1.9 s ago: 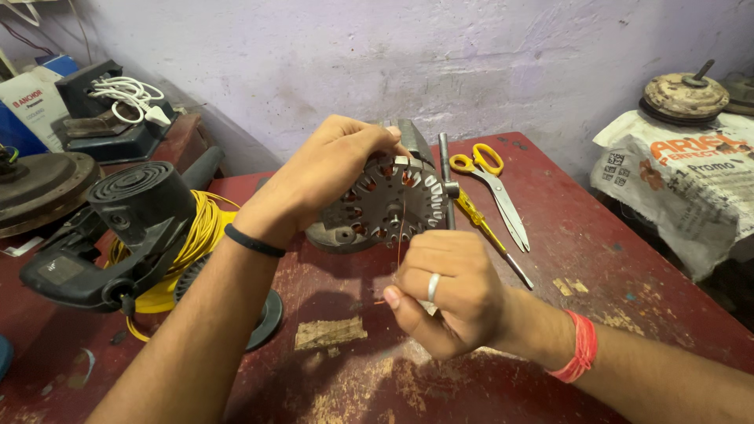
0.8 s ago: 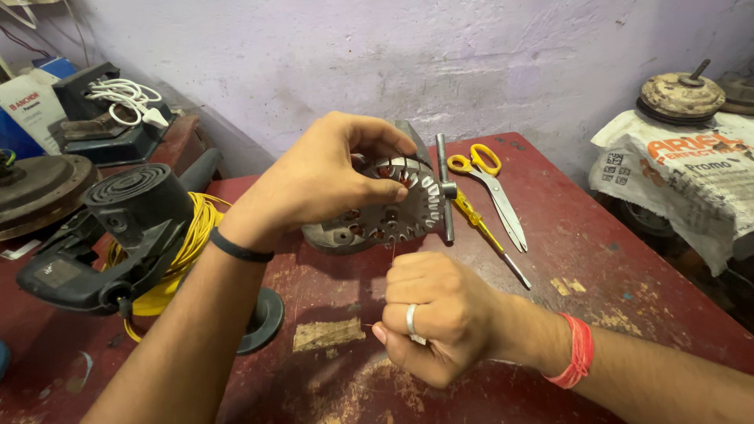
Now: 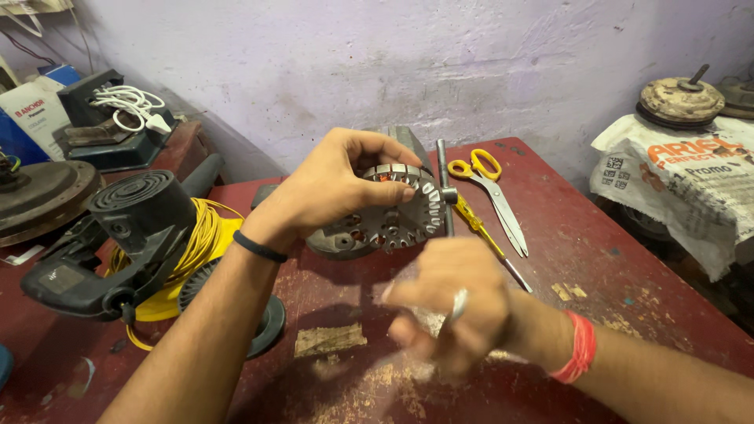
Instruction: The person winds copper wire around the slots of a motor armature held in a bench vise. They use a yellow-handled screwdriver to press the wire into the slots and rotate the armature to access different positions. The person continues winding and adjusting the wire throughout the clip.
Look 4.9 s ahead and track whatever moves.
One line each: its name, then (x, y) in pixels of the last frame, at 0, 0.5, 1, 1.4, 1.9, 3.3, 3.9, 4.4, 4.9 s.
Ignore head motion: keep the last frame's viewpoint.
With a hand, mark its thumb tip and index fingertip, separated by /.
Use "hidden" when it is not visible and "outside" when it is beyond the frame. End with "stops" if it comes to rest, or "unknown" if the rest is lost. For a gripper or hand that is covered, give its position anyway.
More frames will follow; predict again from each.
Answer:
thin copper wire: (393, 230) (392, 193) (392, 157) (382, 174) hidden hidden hidden (402, 215) (404, 219)
left hand: (408, 195)/(417, 173) (401, 189)/(405, 169) (396, 163)/(375, 132) (402, 220)/(368, 220) (412, 264)/(418, 245) (421, 251)/(424, 222) (418, 242)/(423, 218) (397, 243)/(393, 267) (416, 254)/(398, 282)
right hand: (407, 315)/(401, 299) (415, 205)/(414, 175) (408, 196)/(407, 175) (413, 204)/(423, 160) (406, 206)/(406, 186) (437, 181)/(435, 173) (426, 188)/(419, 160) (428, 195)/(412, 168) (428, 189)/(412, 173)

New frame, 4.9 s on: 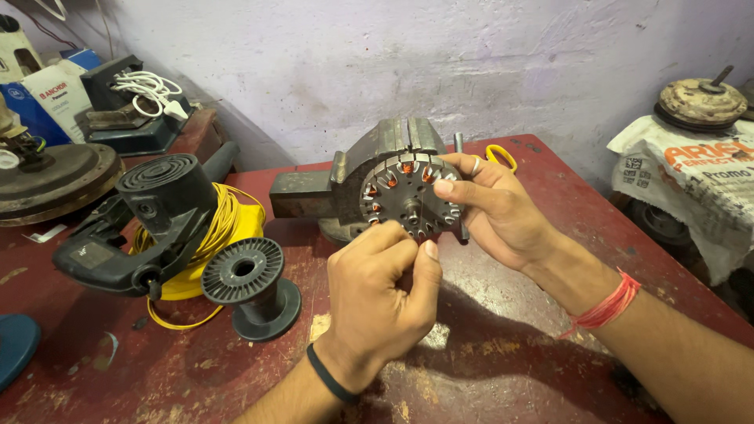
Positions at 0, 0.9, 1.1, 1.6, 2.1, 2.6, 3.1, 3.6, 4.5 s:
thin copper wire: (422, 210) (421, 202) (421, 207) (421, 211) (424, 213) hidden hidden hidden (420, 187)
left hand: (433, 245)/(414, 272) (433, 238)/(428, 255) (431, 240)/(426, 259) (442, 248)/(434, 271) (445, 255)/(438, 276) (454, 267)/(440, 289) (447, 248)/(446, 219) (435, 225)/(434, 213) (411, 218)/(418, 199)
right hand: (444, 182)/(428, 165) (439, 186)/(430, 162) (437, 188)/(426, 165) (434, 181)/(426, 172) (429, 184)/(424, 171) (425, 208)/(431, 186) (444, 201)/(450, 196) (453, 187)/(456, 191) (427, 193)/(430, 134)

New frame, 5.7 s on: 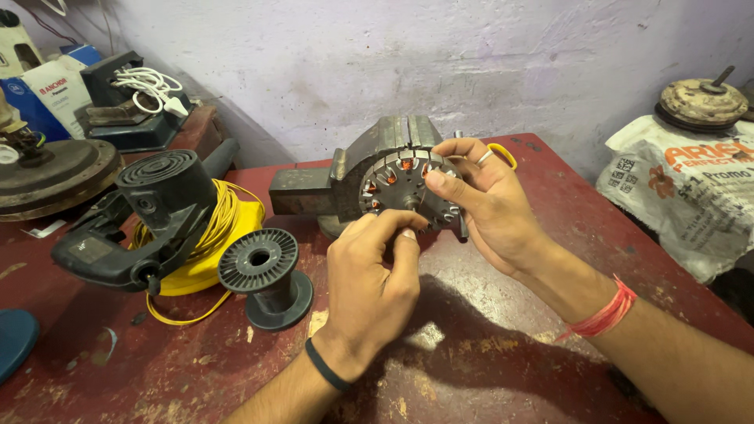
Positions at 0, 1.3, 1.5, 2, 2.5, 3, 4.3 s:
left hand: (407, 229)/(419, 224) (416, 232)/(408, 262) (419, 241)/(410, 272) (422, 227)/(435, 207) (428, 218)/(441, 191) (420, 212)/(427, 212) (412, 237)/(427, 240)
right hand: (437, 178)/(438, 157) (434, 186)/(428, 161) (431, 186)/(426, 164) (430, 185)/(429, 159) (442, 182)/(442, 142) (436, 182)/(432, 154) (433, 184)/(429, 163)

